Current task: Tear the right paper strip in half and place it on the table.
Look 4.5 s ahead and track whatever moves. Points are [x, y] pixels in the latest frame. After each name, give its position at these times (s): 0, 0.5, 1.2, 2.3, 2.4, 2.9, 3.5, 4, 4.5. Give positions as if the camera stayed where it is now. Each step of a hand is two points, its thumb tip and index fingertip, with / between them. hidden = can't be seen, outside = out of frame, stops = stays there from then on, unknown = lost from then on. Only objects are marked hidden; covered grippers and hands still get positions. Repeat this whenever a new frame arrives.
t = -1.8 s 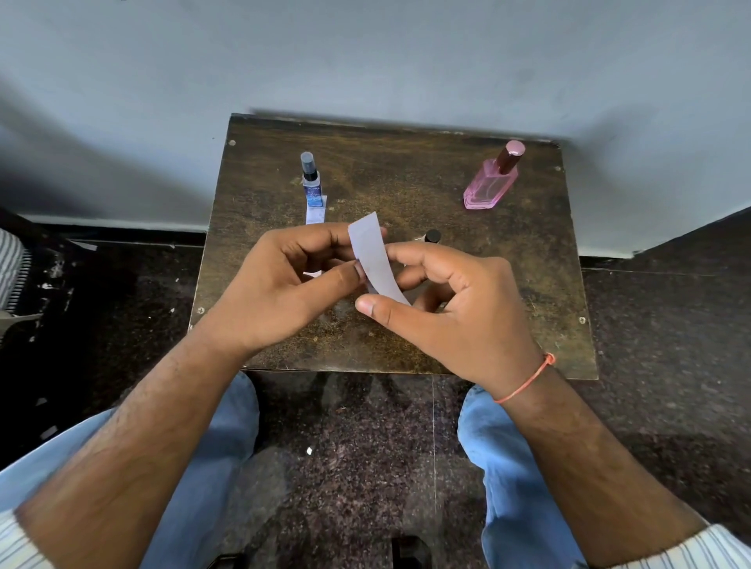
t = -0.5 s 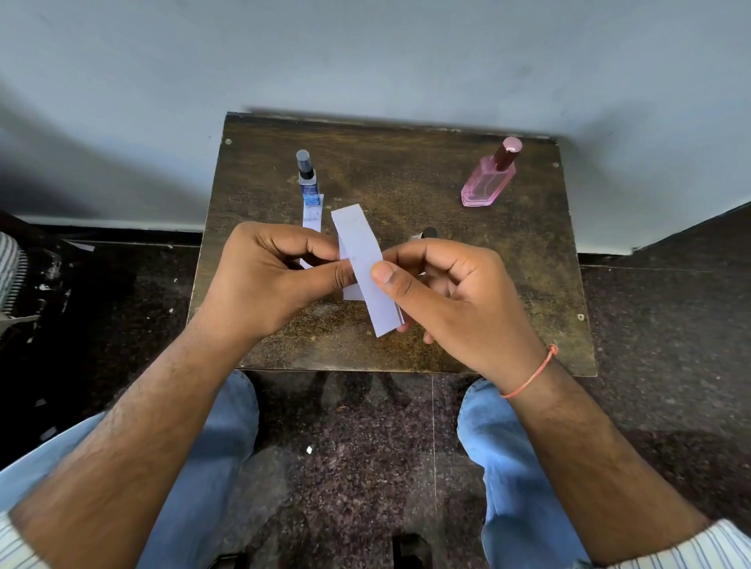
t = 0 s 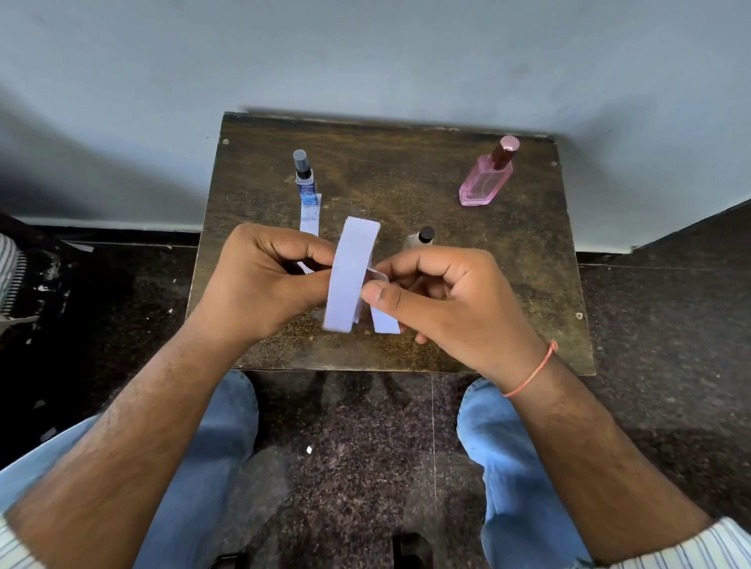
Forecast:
thin stack of white paper strips: [352, 275] [389, 272] [355, 298] [343, 285] [344, 282] [324, 277] [310, 295] [319, 298] [290, 290]
left hand: [360, 274]/[359, 255] [354, 258]/[354, 245] [350, 256]/[355, 228] [340, 259]/[356, 260] [336, 258]/[354, 259] [334, 264]/[348, 259] [333, 254]/[345, 241] [333, 245]/[342, 222] [328, 238]/[336, 222]
right hand: [376, 295]/[378, 287] [396, 291]/[380, 293] [364, 290]/[362, 302] [363, 273]/[368, 284] [354, 285]/[364, 287] [360, 280]/[357, 283] [349, 267]/[345, 281] [343, 262]/[340, 277] [340, 261]/[335, 274]

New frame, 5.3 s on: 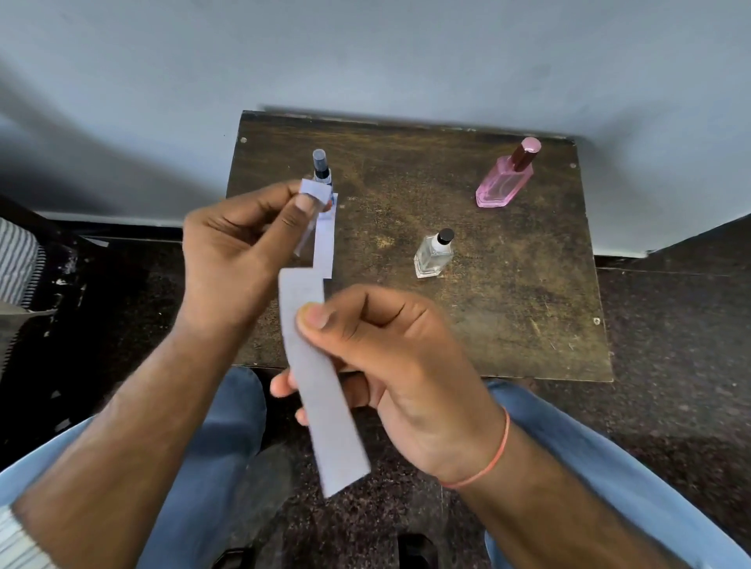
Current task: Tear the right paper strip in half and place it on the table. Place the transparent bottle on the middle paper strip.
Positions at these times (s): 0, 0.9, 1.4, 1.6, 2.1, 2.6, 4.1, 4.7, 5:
clear glass perfume bottle: [433, 255] [433, 255] [433, 255] [433, 255] [433, 255] [443, 244] [453, 240] [456, 243] [463, 244]
thin stack of white paper strips: [320, 382] [541, 269] [567, 281] stops
white paper strip: [311, 211] [345, 258] [360, 268] [358, 272] [361, 274] [363, 277] [370, 262] [378, 255] [379, 257]
left hand: [304, 205]/[316, 195] [342, 219]/[354, 226] [357, 228]/[367, 233] [356, 236]/[366, 233] [351, 249]/[357, 225] [356, 255]/[363, 226] [360, 243]/[367, 220] [374, 265]/[374, 207] [375, 267]/[370, 203]
right hand: [310, 317]/[318, 337] [539, 239]/[540, 252] [558, 253]/[567, 250] [555, 249]/[575, 239] [447, 279]/[459, 220] [435, 248]/[431, 225] [457, 217]/[421, 223] [463, 211]/[411, 225] [473, 210]/[416, 238]

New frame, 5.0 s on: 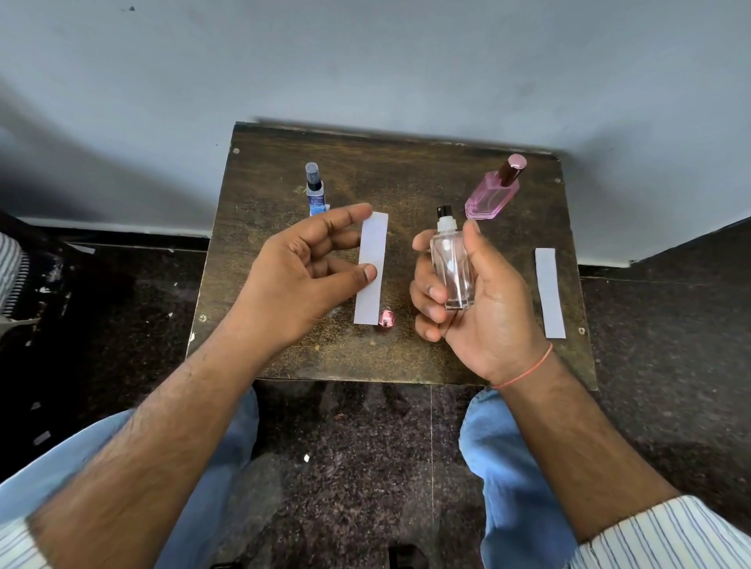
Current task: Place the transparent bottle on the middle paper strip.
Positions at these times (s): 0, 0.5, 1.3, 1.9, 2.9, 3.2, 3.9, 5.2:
clear glass perfume bottle: [452, 263] [453, 269] [445, 265] [458, 264] [471, 263] [468, 262] [465, 262] [470, 259]
white paper strip: [371, 269] [376, 277] [390, 286] [389, 286] [385, 289] [386, 289] [389, 281] [418, 265]
left hand: [366, 278]/[362, 216] [374, 278]/[361, 211] [382, 287]/[388, 246] [382, 288]/[388, 248] [378, 291]/[383, 254] [379, 291]/[384, 256] [384, 279]/[386, 248] [367, 239]/[381, 239]
right hand: [462, 224]/[407, 250] [468, 210]/[423, 262] [422, 238]/[433, 284] [430, 234]/[439, 283] [442, 234]/[455, 286] [440, 229]/[465, 287] [415, 254]/[423, 267] [426, 260]/[433, 272]

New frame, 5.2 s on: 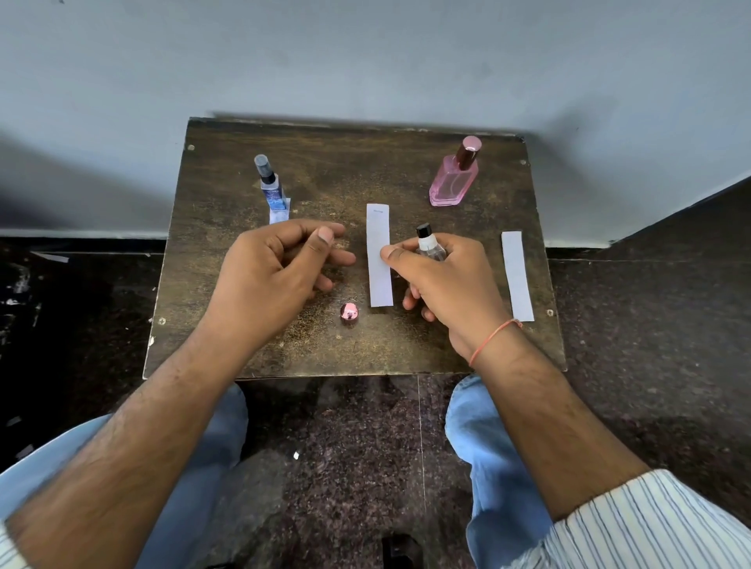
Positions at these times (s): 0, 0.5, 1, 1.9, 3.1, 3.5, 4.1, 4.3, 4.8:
clear glass perfume bottle: [431, 245] [404, 233] [394, 223] [396, 224] [393, 246] [383, 250] [375, 237] [360, 221] [368, 181]
metallic pink cap of the clear bottle: [350, 312] [350, 312] [350, 312] [350, 312] [331, 223] [339, 236] [332, 219] [340, 196] [384, 154]
white paper strip: [379, 255] [361, 250] [354, 245] [353, 243] [350, 249] stops
left hand: [322, 230]/[338, 230] [306, 252]/[319, 262] [313, 262]/[320, 275] [326, 307]/[344, 273] [326, 240]/[324, 215] [334, 252]/[335, 233] [341, 247]/[329, 206] [346, 261]/[334, 215] [319, 272]/[319, 234]
right hand: [386, 249]/[394, 261] [369, 240]/[376, 251] [365, 236]/[372, 246] [367, 230]/[380, 237] [382, 262]/[386, 230] [368, 265]/[370, 227] [359, 251]/[365, 217] [356, 235]/[362, 201] [379, 196]/[380, 163]

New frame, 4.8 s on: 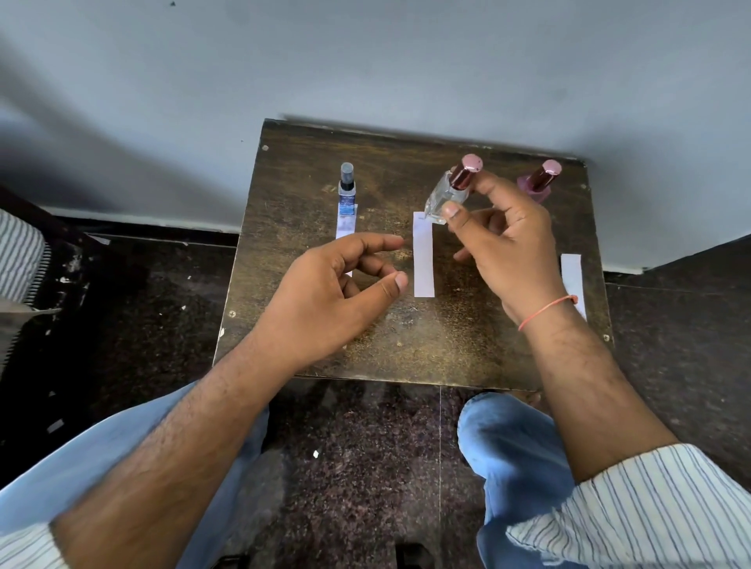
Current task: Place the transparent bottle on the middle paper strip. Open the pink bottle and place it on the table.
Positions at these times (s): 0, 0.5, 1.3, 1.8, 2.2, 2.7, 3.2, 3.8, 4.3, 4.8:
clear glass perfume bottle: [447, 196] [431, 201] stops
pink perfume bottle: [534, 188] [534, 188] [534, 188] [534, 188] [534, 188] [523, 202] [499, 224] [420, 307] [414, 319] [455, 280]
metallic pink cap of the clear bottle: [466, 171] [445, 176] stops
metallic pink cap of the pink bottle: [546, 175] [546, 175] [546, 175] [546, 175] [546, 175] [545, 178] [524, 186] [410, 259] [392, 242] [390, 277]
left hand: [395, 280]/[397, 243] [370, 280]/[379, 244] [378, 275]/[388, 252] [401, 281]/[412, 258] [409, 283]/[421, 262] [403, 279]/[414, 257] [400, 274]/[409, 253] [411, 263]/[413, 245] [384, 236]/[385, 240] [394, 280]/[394, 270]
right hand: [452, 210]/[456, 179] [435, 211]/[435, 179] [434, 223]/[446, 184] [464, 229]/[475, 200] [519, 207]/[564, 198] [515, 216]/[555, 165] [507, 220]/[514, 195] [422, 298]/[413, 269] [414, 313]/[405, 288] [454, 279]/[452, 259]

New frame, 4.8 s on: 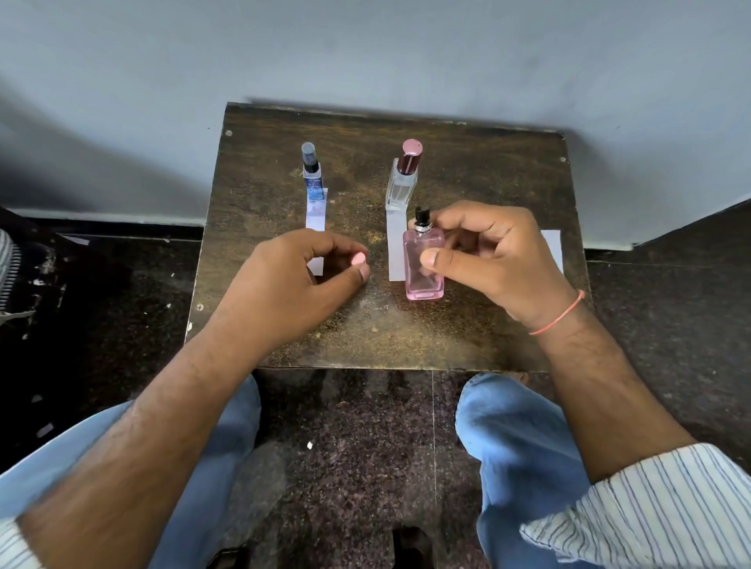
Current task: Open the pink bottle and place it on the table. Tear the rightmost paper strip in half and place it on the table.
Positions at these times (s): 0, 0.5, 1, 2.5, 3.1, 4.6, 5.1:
pink perfume bottle: [424, 260] [427, 251] [408, 259] [427, 293] stops
metallic pink cap of the pink bottle: [358, 260] [363, 279] stops
thin stack of white paper strips: [553, 249] [553, 249] [553, 249] [595, 270] [511, 230] [448, 233] [478, 213]
white paper strip: hidden hidden hidden hidden hidden [371, 212] [343, 227]
left hand: [364, 264]/[364, 254] [374, 295]/[372, 253] [399, 276]/[401, 243] [398, 238]/[393, 230] [394, 236]/[397, 227] [361, 214]/[357, 218] [344, 210]/[341, 218]
right hand: [425, 260]/[422, 239] [433, 247]/[432, 231] [414, 258]/[415, 230] [571, 264]/[589, 270] [506, 221]/[503, 234] [443, 224]/[446, 239] [487, 212]/[498, 232]

